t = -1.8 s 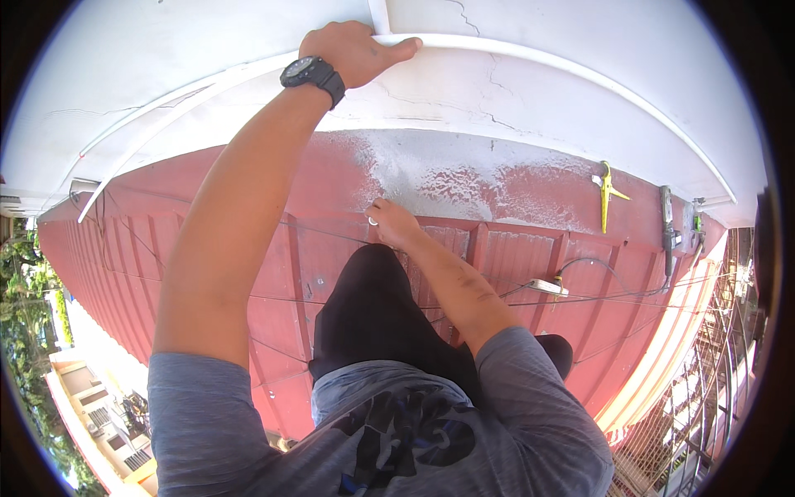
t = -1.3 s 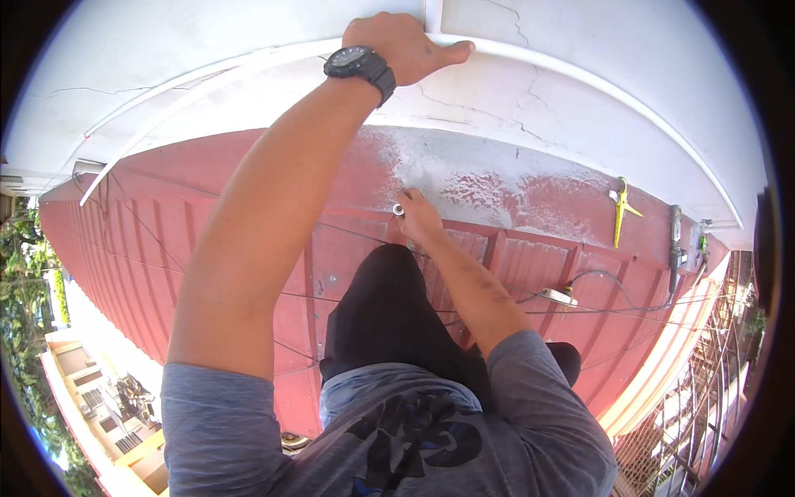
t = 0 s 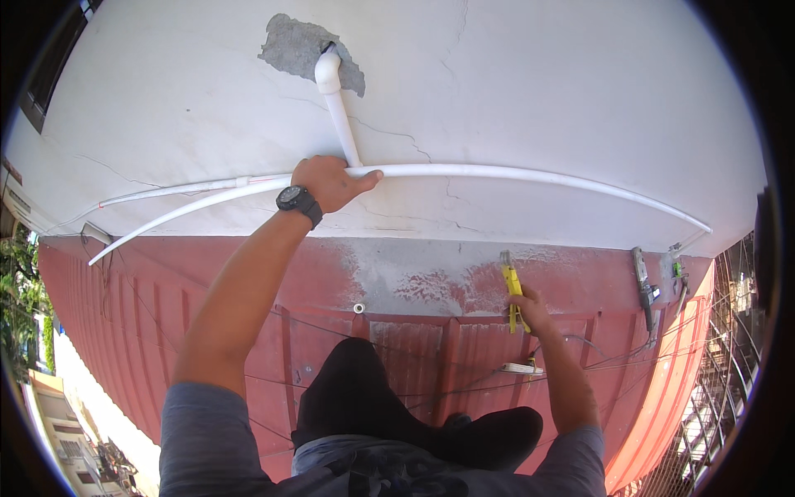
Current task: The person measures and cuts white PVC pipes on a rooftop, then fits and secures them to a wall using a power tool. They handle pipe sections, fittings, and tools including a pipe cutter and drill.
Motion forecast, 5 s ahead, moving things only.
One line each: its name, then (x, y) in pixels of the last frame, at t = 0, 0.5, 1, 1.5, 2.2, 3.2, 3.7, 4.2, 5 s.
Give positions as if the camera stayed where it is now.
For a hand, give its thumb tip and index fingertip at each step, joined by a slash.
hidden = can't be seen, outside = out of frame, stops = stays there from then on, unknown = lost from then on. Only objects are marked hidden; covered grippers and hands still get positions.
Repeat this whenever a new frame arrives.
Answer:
yellow pipe cutter: (512, 283) (394, 204) (392, 201) (393, 201) (389, 201) (503, 316) (505, 305) (487, 304) (482, 312)
white plastic pipe length: (211, 201) (201, 201) (199, 202) (205, 201) (219, 194) (242, 264) (216, 344) (237, 427) (256, 474)
long white pipe with elbow: (565, 180) (576, 179) (576, 177) (574, 177) (578, 175) (555, 231) stops
left hand: (382, 180)/(344, 187) (387, 175)/(350, 182) (389, 176)/(350, 182) (384, 176)/(347, 180) (383, 175)/(343, 181) (386, 271)/(354, 263) (346, 351)/(326, 354) (304, 373)/(299, 378) (291, 443)/(285, 443)
right hand: (512, 297)/(509, 290) (384, 228)/(398, 208) (380, 220)/(394, 204) (375, 216)/(390, 225) (374, 214)/(387, 237) (489, 328)/(501, 315) (508, 318)/(515, 314) (500, 315)/(504, 306) (498, 323)/(503, 313)

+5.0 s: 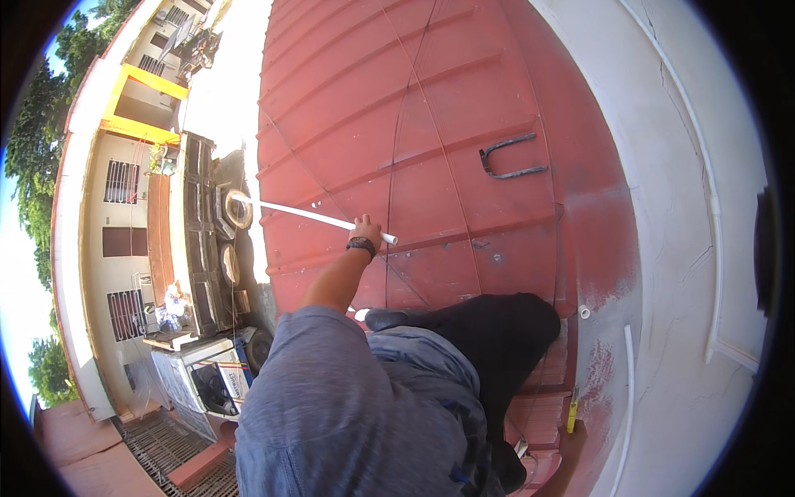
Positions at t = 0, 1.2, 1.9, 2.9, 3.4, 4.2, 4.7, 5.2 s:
yellow pipe cutter: (573, 413) (553, 362) (560, 364) (563, 381) stops
white plastic pipe length: (317, 217) (567, 481) hidden hidden hidden hidden hidden hidden
gray pipe welding tool: outside outside outside outside outside outside (626, 404) (580, 335)
left hand: (380, 244)/(376, 236) outside unknown
right hand: (562, 427)/(570, 429) (536, 370)/(558, 368) (553, 369)/(563, 362) outside outside outside (561, 392)/(579, 392) (577, 340)/(592, 334)

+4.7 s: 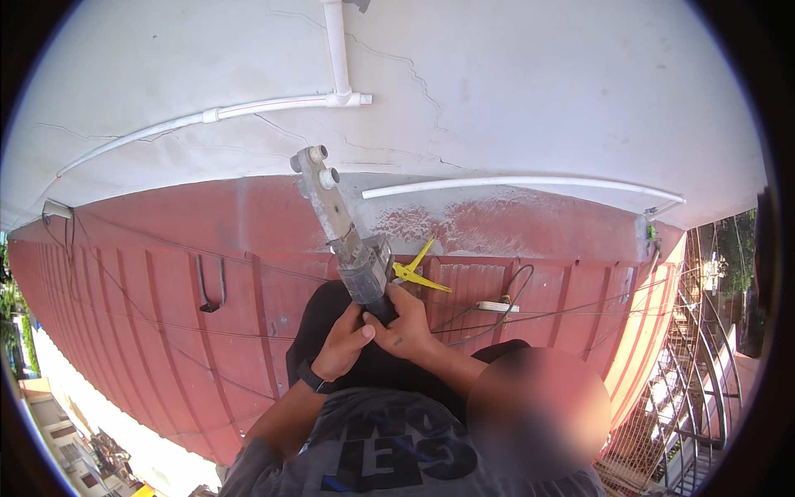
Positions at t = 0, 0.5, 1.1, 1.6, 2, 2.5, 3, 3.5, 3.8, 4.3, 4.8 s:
small white pipe coupling: (338, 247) (338, 247) (434, 172) (436, 147) (419, 112) (416, 84) (413, 105) (413, 105) (412, 105) (408, 106) (405, 107)
gray pipe welding tool: (358, 258) (307, 293) (370, 236) (385, 203) (386, 199) (381, 202) (386, 203) (387, 203) (384, 203) stops
left hand: (368, 319)/(380, 293) (329, 309)/(336, 310) (390, 272)/(385, 275) (399, 236)/(389, 245) (404, 234)/(399, 249) (400, 237)/(395, 253) (401, 237)/(394, 251) (407, 239)/(397, 251) (402, 238)/(391, 252) (404, 239)/(385, 252) (400, 244)/(380, 252)
right hand: (369, 314)/(378, 289) (367, 258)/(367, 237) (439, 166)/(439, 170) (443, 143)/(442, 142) (429, 111)/(427, 115) (420, 85)/(426, 83) (420, 107)/(418, 101) (418, 109)/(417, 101) (417, 107)/(416, 99) (413, 106)/(412, 102) (410, 104)/(408, 106)

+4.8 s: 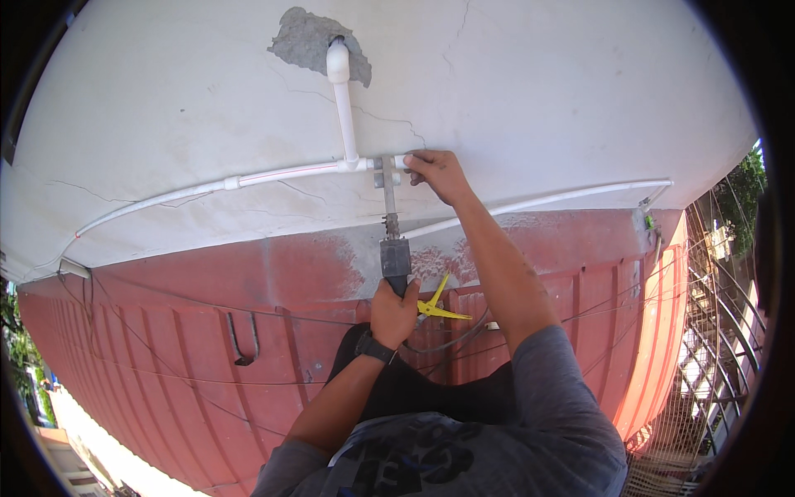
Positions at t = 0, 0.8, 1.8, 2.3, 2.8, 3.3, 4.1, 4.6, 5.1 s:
left hand: (417, 283)/(401, 292) (412, 285)/(397, 290) (408, 285)/(393, 291) (413, 283)/(399, 290) (413, 286)/(400, 292) (410, 285)/(395, 291) (299, 162)/(310, 168) (320, 160)/(325, 166) (322, 163)/(325, 167)
right hand: (406, 158)/(404, 160) (403, 156)/(403, 169) (399, 151)/(408, 178) (414, 156)/(409, 164) (406, 168)/(405, 167) (403, 160)/(405, 173) stops

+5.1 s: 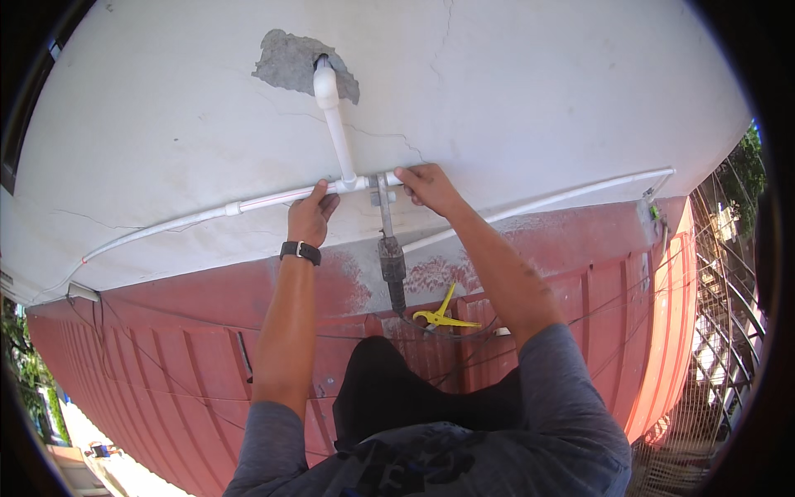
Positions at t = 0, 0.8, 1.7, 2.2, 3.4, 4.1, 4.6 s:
small white pipe coupling: (394, 178) (394, 178) (398, 177) (395, 177) (418, 157) (405, 173) (404, 173)
left hand: (321, 181)/(324, 184) (324, 182)/(326, 183) (326, 188)/(329, 191) (412, 280)/(409, 280) (430, 267)/(419, 262) (426, 286)/(411, 282) (418, 290)/(406, 286)
right hand: (396, 171)/(406, 191) (392, 163)/(404, 189) (396, 162)/(411, 188) (392, 161)/(408, 189) (422, 150)/(423, 161) (409, 168)/(420, 184) (406, 165)/(415, 182)

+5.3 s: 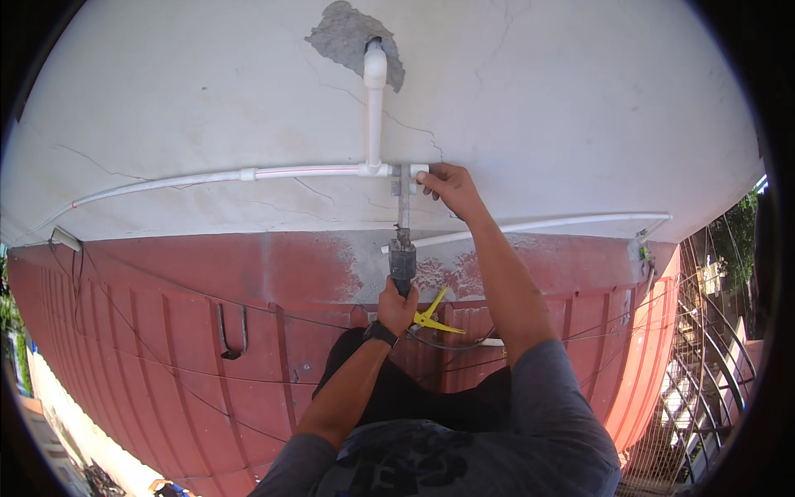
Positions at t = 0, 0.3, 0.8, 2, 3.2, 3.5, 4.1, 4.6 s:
small white pipe coupling: (419, 171) (419, 167) (422, 167) (452, 174) (421, 169) (413, 169) (407, 166) (404, 166)
gray pipe welding tool: (402, 257) (401, 253) (402, 251) (417, 251) (287, 271) (290, 274) (288, 273) (273, 263)
left hand: (416, 286)/(404, 282) (412, 283)/(400, 279) (414, 282)/(402, 278) (425, 290)/(413, 283) (328, 272)/(301, 282) (322, 272)/(308, 279) (320, 276)/(301, 295) (319, 159)/(321, 164)
right hand: (422, 169)/(425, 183) (423, 167)/(424, 180) (427, 162)/(432, 185) (454, 171)/(451, 177) (427, 171)/(427, 164) (419, 169)/(421, 166) (415, 163)/(413, 167) (413, 163)/(410, 168)

